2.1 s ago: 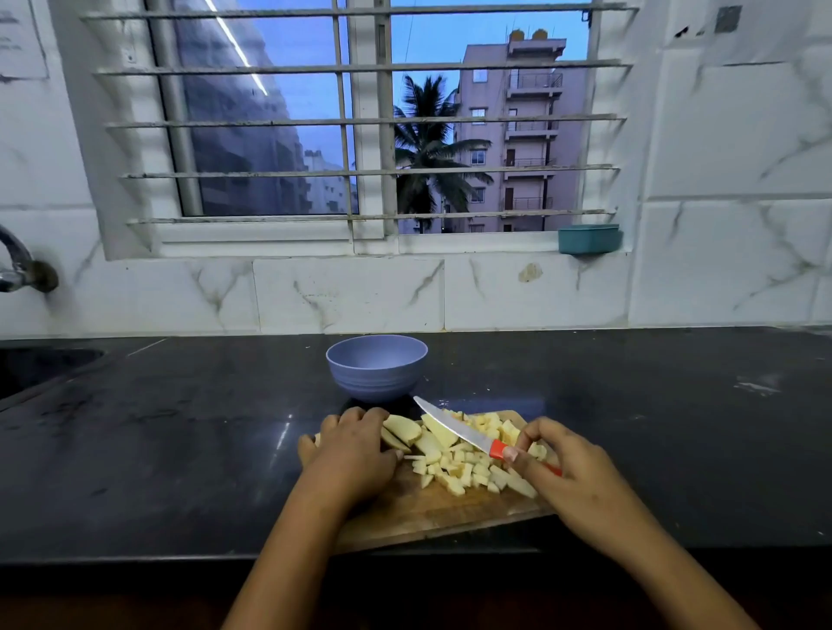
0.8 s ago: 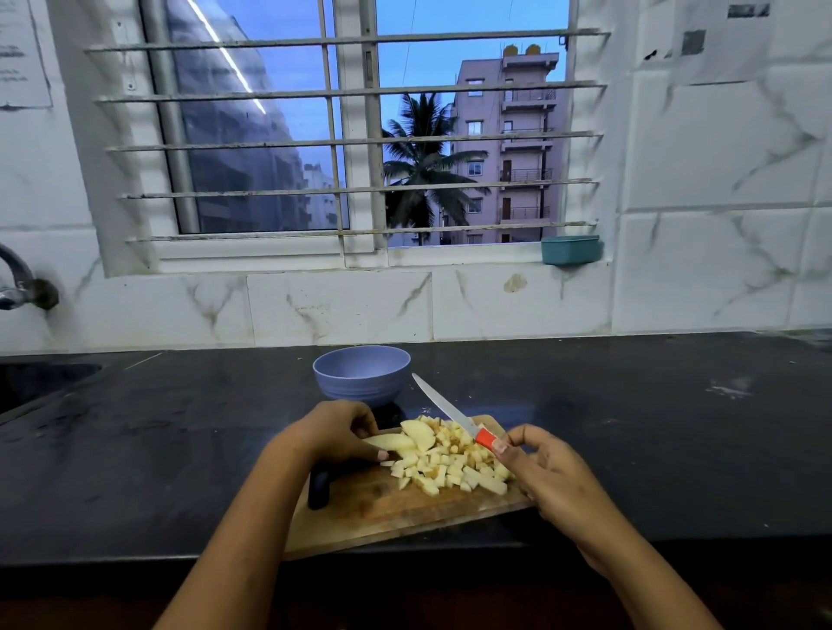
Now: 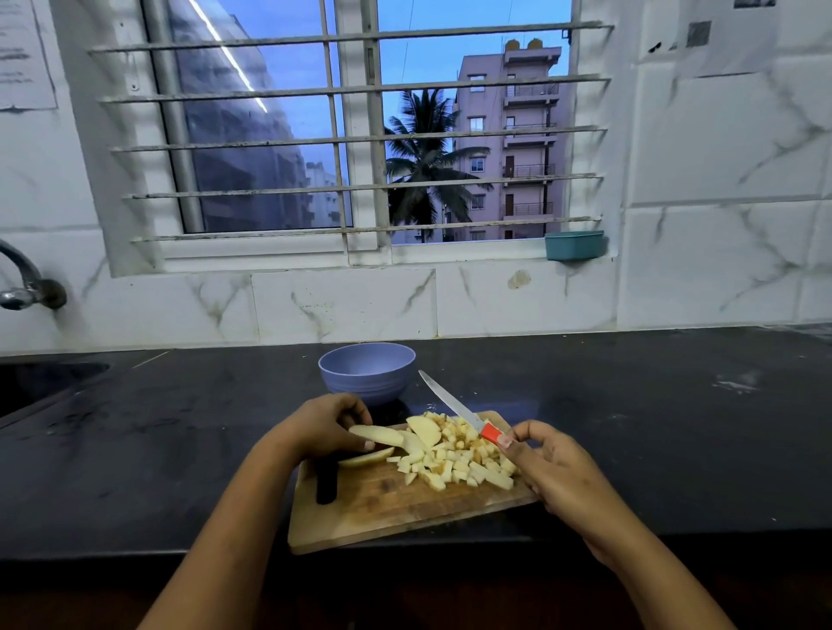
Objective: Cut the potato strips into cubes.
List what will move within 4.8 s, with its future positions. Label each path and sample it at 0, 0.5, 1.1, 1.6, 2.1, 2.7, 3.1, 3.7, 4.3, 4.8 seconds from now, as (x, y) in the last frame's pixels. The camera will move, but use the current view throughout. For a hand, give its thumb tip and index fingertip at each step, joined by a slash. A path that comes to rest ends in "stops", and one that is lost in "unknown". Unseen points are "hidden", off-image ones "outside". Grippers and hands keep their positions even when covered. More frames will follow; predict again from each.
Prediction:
knife with red handle: (476, 421) (464, 441) (459, 438) (459, 438) (463, 436) (467, 428) (451, 478) (456, 467) (434, 473) (431, 484)
thin potato strip: (368, 457) (372, 457) (381, 464) (378, 465) (377, 465) (379, 464) (380, 469) (373, 471) (370, 475) (374, 467)
left hand: (374, 445)/(372, 426) (385, 452)/(366, 452) (368, 461)/(371, 461) (373, 462)/(373, 457) (371, 464)/(372, 458) (377, 463)/(384, 449) (367, 467)/(384, 454) (364, 473)/(373, 468) (386, 464)/(380, 448) (367, 452)/(366, 451)
right hand: (500, 439)/(494, 451) (481, 456)/(492, 460) (479, 456)/(489, 443) (479, 455)/(488, 443) (480, 454)/(489, 436) (487, 452)/(482, 426) (474, 490)/(451, 449) (475, 472)/(449, 441) (452, 480)/(427, 441) (449, 485)/(426, 435)

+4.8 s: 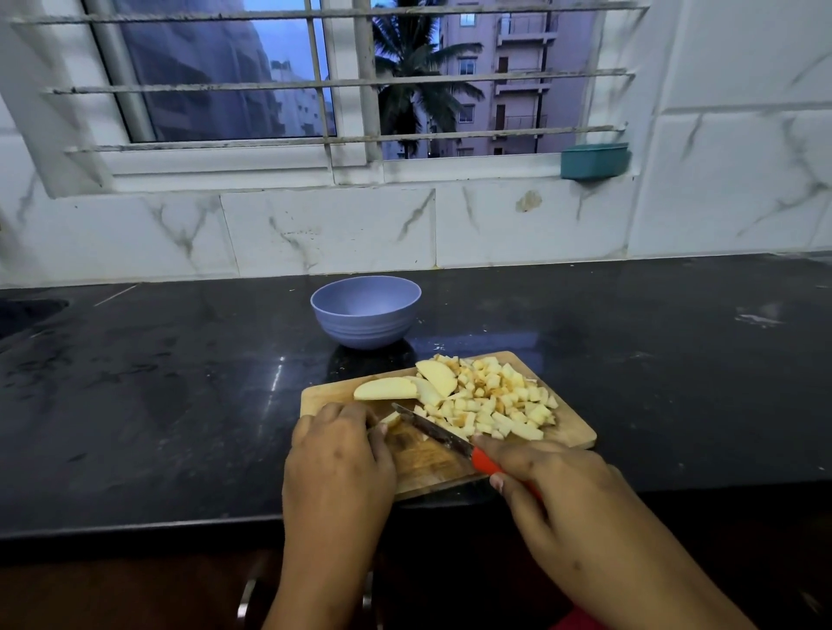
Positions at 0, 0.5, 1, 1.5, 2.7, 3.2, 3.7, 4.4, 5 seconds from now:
knife with red handle: (464, 449) (476, 450) (463, 448) (428, 432) (407, 436) (405, 439) (394, 439) (394, 434) (395, 426)
thin potato strip: (387, 421) (382, 423) (392, 443) (393, 444) (390, 443) (388, 443) stops
left hand: (380, 407)/(377, 404) (383, 413)/(375, 413) (403, 438)/(400, 429) (414, 429)/(405, 429) (395, 436)/(398, 438) (392, 443)/(388, 448) (386, 445)/(385, 446) (375, 452)/(388, 444) (381, 450)/(372, 446)
right hand: (486, 451)/(454, 393) (498, 447)/(466, 391) (485, 451)/(455, 383) (468, 471)/(429, 393) (458, 477)/(411, 401) (456, 479)/(406, 403) (449, 491)/(399, 406) (445, 486)/(396, 400) (444, 480)/(398, 394)

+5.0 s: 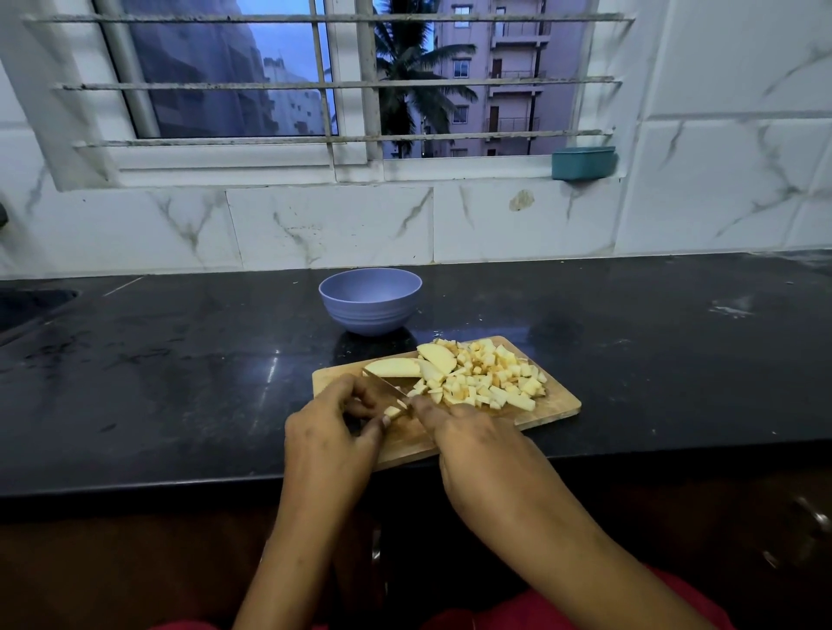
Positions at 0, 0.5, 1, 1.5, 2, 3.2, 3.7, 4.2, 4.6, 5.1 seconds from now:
knife with red handle: (403, 395) (397, 396) (408, 402) (457, 401) (497, 378) (535, 379) (503, 381) (474, 372) (473, 381) (485, 390)
half-moon potato slice: (438, 357) (438, 357) (438, 357) (438, 357) (438, 357) (437, 357) (398, 336) (409, 361) (406, 360) (390, 364)
left hand: (390, 418)/(383, 410) (384, 418)/(361, 399) (383, 416)/(363, 402) (392, 399)/(387, 379) (395, 377)/(419, 368) (434, 361)/(444, 339) (386, 338)/(390, 332) (381, 369)/(403, 354) (377, 368)/(397, 348) (362, 367)/(387, 351)
right hand: (446, 441)/(405, 367) (439, 442)/(396, 369) (445, 435)/(402, 366) (475, 400)/(460, 398) (520, 373)/(515, 382) (562, 371)/(556, 374) (525, 391)/(503, 364) (500, 383)/(466, 351) (539, 415)/(481, 340) (510, 408)/(478, 362)

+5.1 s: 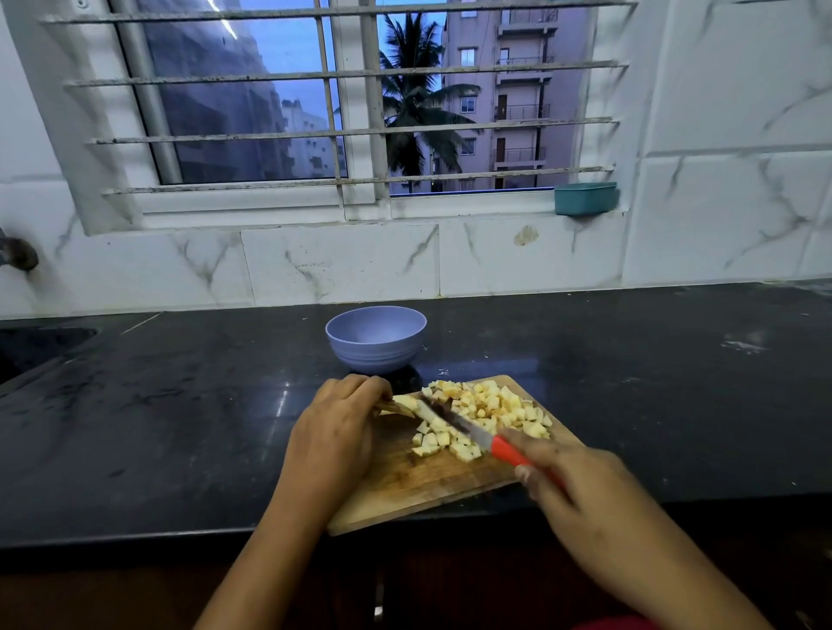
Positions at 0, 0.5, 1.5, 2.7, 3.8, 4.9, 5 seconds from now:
knife with red handle: (486, 440) (448, 462) (464, 388) (476, 368) (430, 465) (459, 481) (472, 466)
half-moon potato slice: (393, 409) (385, 423) (421, 409) (448, 408) (402, 464) (390, 458) (391, 457)
left hand: (366, 412)/(390, 395) (357, 421)/(378, 413) (393, 404)/(419, 382) (394, 403)/(424, 386) (408, 447)/(396, 433) (375, 435)/(378, 421) (387, 434)/(380, 415)
right hand: (512, 459)/(478, 410) (476, 489)/(452, 421) (466, 421)/(437, 406) (452, 404)/(462, 414) (453, 477)/(427, 415) (483, 489)/(450, 445) (491, 477)/(462, 436)

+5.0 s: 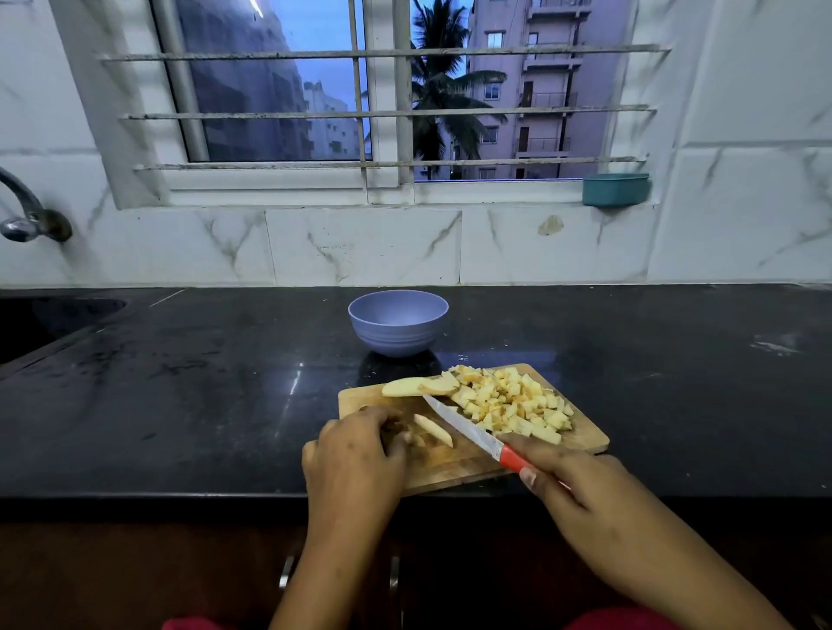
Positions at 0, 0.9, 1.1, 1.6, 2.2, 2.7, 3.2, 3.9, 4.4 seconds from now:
knife with red handle: (494, 448) (541, 423) (512, 423) (477, 444) (473, 447) (470, 451) (472, 451) (468, 456) (517, 426)
half-moon potato slice: (413, 435) (438, 426) (443, 427) (442, 426) (437, 433) (435, 434) (433, 435) (435, 434) hidden
left hand: (409, 413)/(403, 394) (444, 412)/(436, 408) (448, 412)/(444, 403) (448, 413)/(443, 411) (436, 432)/(440, 420) (432, 434)/(426, 409) (435, 434)/(415, 411) (430, 433)/(414, 411) (451, 414)/(433, 385)
right hand: (513, 459)/(485, 418) (571, 413)/(594, 463) (534, 431)/(546, 461) (514, 480)/(481, 404) (513, 478)/(484, 410) (509, 480)/(478, 413) (513, 483)/(478, 417) (503, 490)/(474, 436) (548, 431)/(521, 403)

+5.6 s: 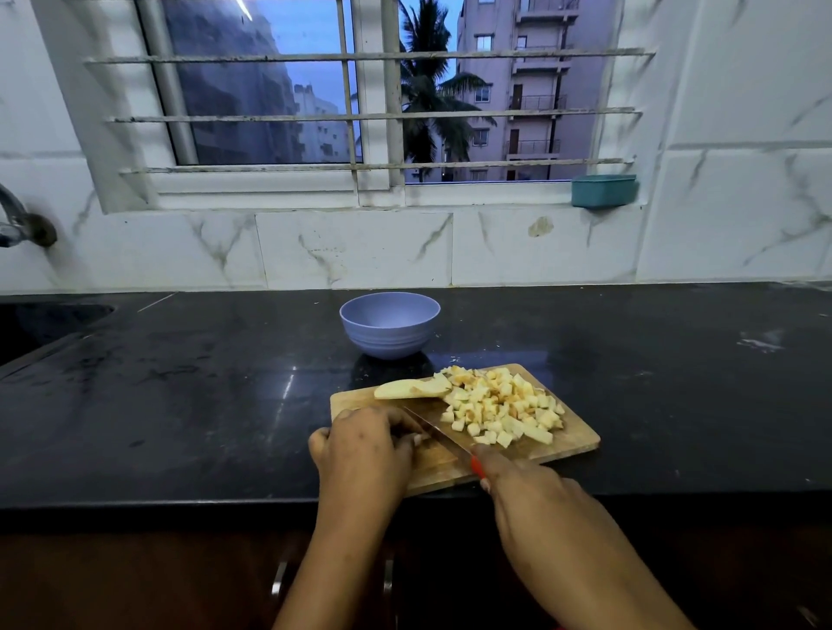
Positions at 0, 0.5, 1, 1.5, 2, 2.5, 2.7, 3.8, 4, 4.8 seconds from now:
knife with red handle: (460, 449) (442, 443) (448, 452) (443, 433) (426, 440) (426, 448) (418, 445) (507, 419) (512, 421) (492, 429)
long potato slice: (407, 388) (407, 388) (407, 388) (407, 388) (407, 388) (407, 388) (407, 388) (415, 384) (427, 386) (392, 379)
left hand: (419, 414)/(426, 412) (416, 413)/(417, 414) (412, 427)/(413, 421) (412, 429)/(406, 436) (401, 430)/(407, 433) (401, 429)/(405, 435) (398, 429)/(403, 433) (410, 383)/(421, 362) (434, 400)/(443, 366) (366, 363)/(381, 364)
right hand: (485, 475)/(459, 419) (490, 487)/(450, 406) (484, 473)/(450, 409) (484, 457)/(447, 391) (465, 470)/(434, 412) (462, 472)/(429, 406) (444, 463)/(416, 417) (525, 417)/(517, 424) (528, 417)/(522, 426) (506, 428)/(497, 425)

